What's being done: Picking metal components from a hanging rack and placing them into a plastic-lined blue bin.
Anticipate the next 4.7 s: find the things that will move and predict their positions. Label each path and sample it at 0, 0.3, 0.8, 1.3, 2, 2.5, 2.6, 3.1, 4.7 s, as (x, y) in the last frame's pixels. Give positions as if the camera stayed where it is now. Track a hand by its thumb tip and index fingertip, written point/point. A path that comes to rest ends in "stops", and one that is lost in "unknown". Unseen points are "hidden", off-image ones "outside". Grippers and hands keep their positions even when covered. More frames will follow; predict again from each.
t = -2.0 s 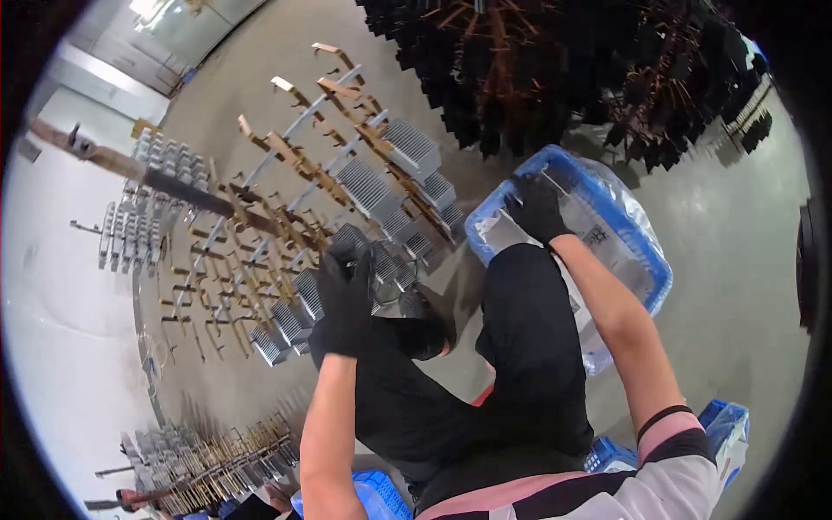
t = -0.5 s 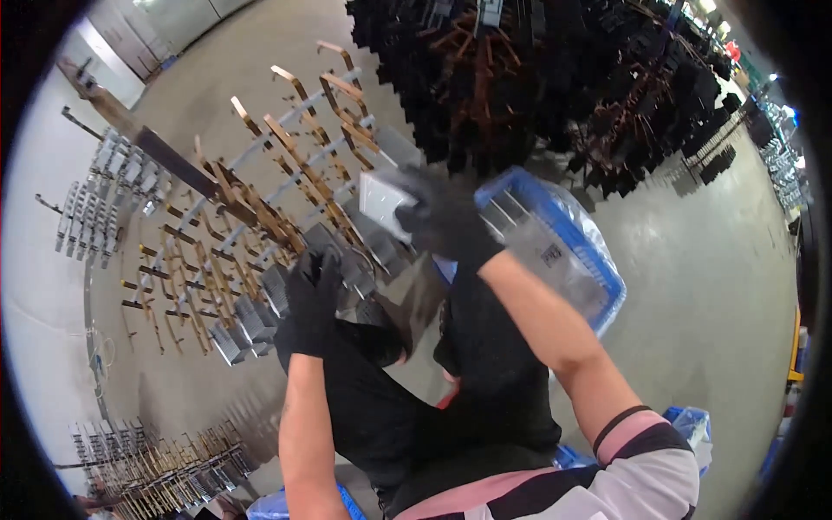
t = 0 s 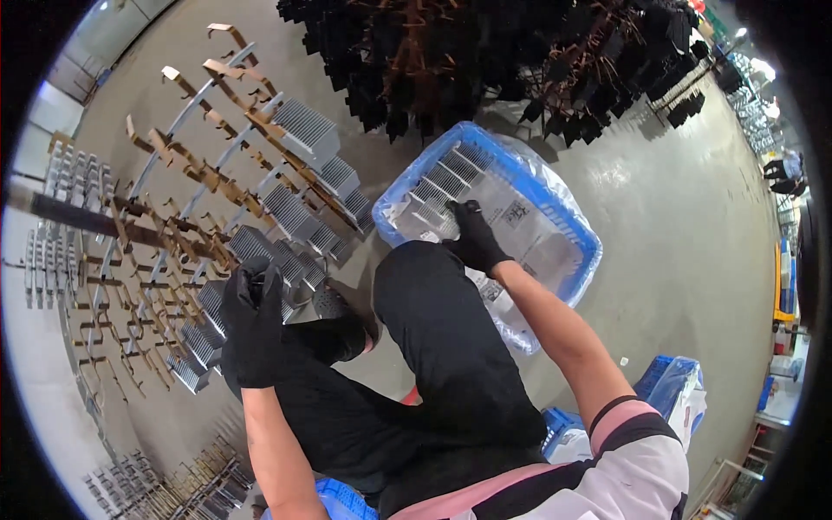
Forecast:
finned silver heat sink: (435, 218) (421, 210) (417, 206) (411, 214) stops
finned silver heat sink: (189, 370) (189, 370) (189, 370) (189, 370) (194, 356) (203, 354) (208, 346) (206, 413) (500, 183)
left hand: (272, 273)/(269, 267) (277, 271)/(268, 264) (277, 274)/(269, 263) (267, 268)/(257, 263) (188, 361)/(186, 369) (197, 348)/(192, 367) (198, 341)/(198, 359) (219, 420)/(207, 410) (268, 330)/(248, 316)
right hand: (446, 238)/(450, 198) (424, 240)/(424, 207) (420, 237)/(415, 209) (444, 216)/(443, 201) (361, 247)/(350, 229) (374, 234)/(363, 213) (380, 233)/(371, 209) (345, 369)/(312, 324) (492, 182)/(493, 167)

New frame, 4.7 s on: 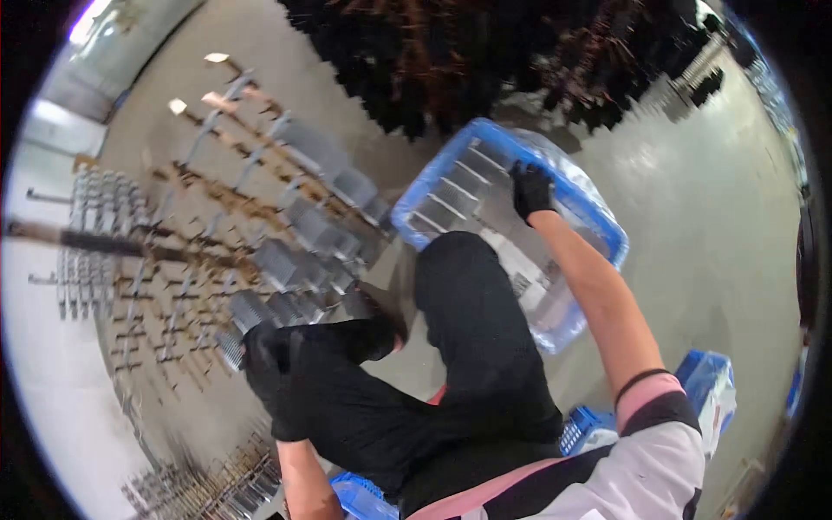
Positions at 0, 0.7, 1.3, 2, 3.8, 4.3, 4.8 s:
finned silver heat sink: (309, 147) (299, 145) (502, 175) (502, 189) hidden hidden (511, 190)
finned silver heat sink: (231, 348) (231, 348) (231, 348) (231, 348) (245, 391) (477, 163) (496, 202)
left hand: (289, 337)/(270, 325) (288, 151)/(281, 153) (292, 308)/(284, 301) (276, 319)/(262, 314) (251, 405)/(240, 398) (301, 353)/(259, 341) (288, 344)/(257, 339)
right hand: (512, 176)/(512, 162) (306, 181)/(304, 137) (505, 197)/(516, 160) (502, 210)/(498, 183) (346, 399)/(313, 332) (493, 204)/(511, 161) (493, 217)/(493, 196)

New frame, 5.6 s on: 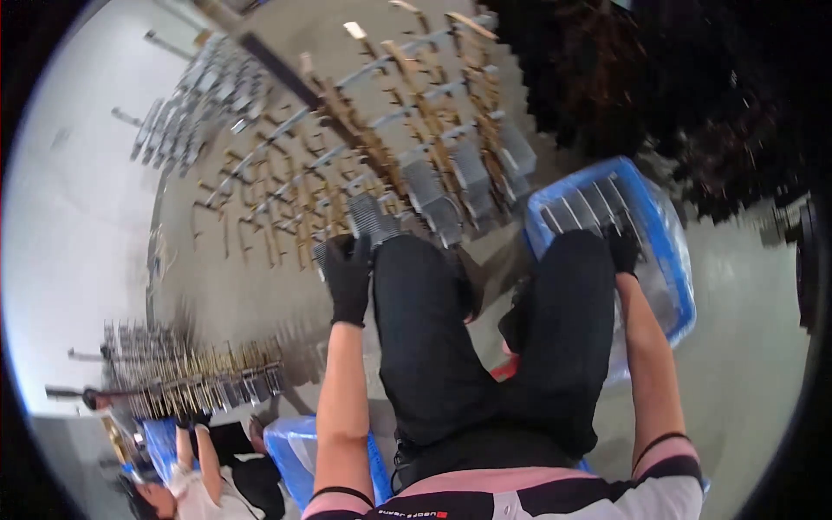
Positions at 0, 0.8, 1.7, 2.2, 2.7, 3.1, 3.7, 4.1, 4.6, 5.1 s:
finned silver heat sink: (369, 218) (368, 213) (385, 210) (345, 258) (579, 218) (609, 238) (585, 242) hidden hidden hidden
left hand: (360, 237)/(354, 245) (379, 224)/(353, 220) (384, 208)/(345, 213) (337, 269)/(329, 261) (536, 303)/(516, 252) (391, 252)/(366, 224) (371, 248)/(357, 234) (360, 253)/(356, 261) (336, 264)/(318, 276) (338, 266)/(321, 270)
right hand: (603, 232)/(609, 216) (619, 219)/(610, 210) (629, 240)/(629, 225) (624, 238)/(629, 217) (586, 270)/(618, 216) (602, 259)/(624, 229) (578, 253)/(584, 230) (568, 206)/(569, 179) (525, 237)/(525, 214) (525, 231)/(519, 208)

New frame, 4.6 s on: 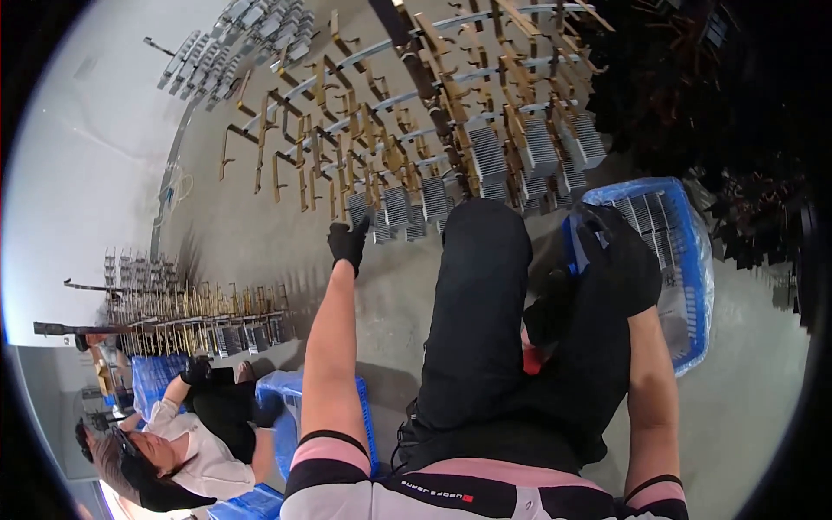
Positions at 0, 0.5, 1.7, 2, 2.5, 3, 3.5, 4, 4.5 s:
finned silver heat sink: (360, 209) (351, 213) (385, 256) (559, 239) (654, 261) (609, 251) hidden hidden hidden
finned silver heat sink: (487, 153) (487, 153) (487, 153) (487, 153) (487, 153) (487, 153) (487, 153) (486, 149) (485, 178)
left hand: (365, 218)/(343, 228) (366, 221)/(347, 222) (410, 271)/(362, 249) (544, 314)/(527, 274) (471, 228)/(455, 202) (448, 209)/(428, 196) (451, 184)/(443, 183) (471, 171)/(461, 159) (465, 203)/(464, 178)
right hand: (590, 232)/(593, 209) (588, 226)/(587, 201) (594, 263)/(583, 236) (556, 292)/(586, 242) (638, 278)/(660, 252) (601, 252)/(609, 237) (646, 238)/(650, 223) (650, 224)/(654, 210) (661, 235)/(669, 215)

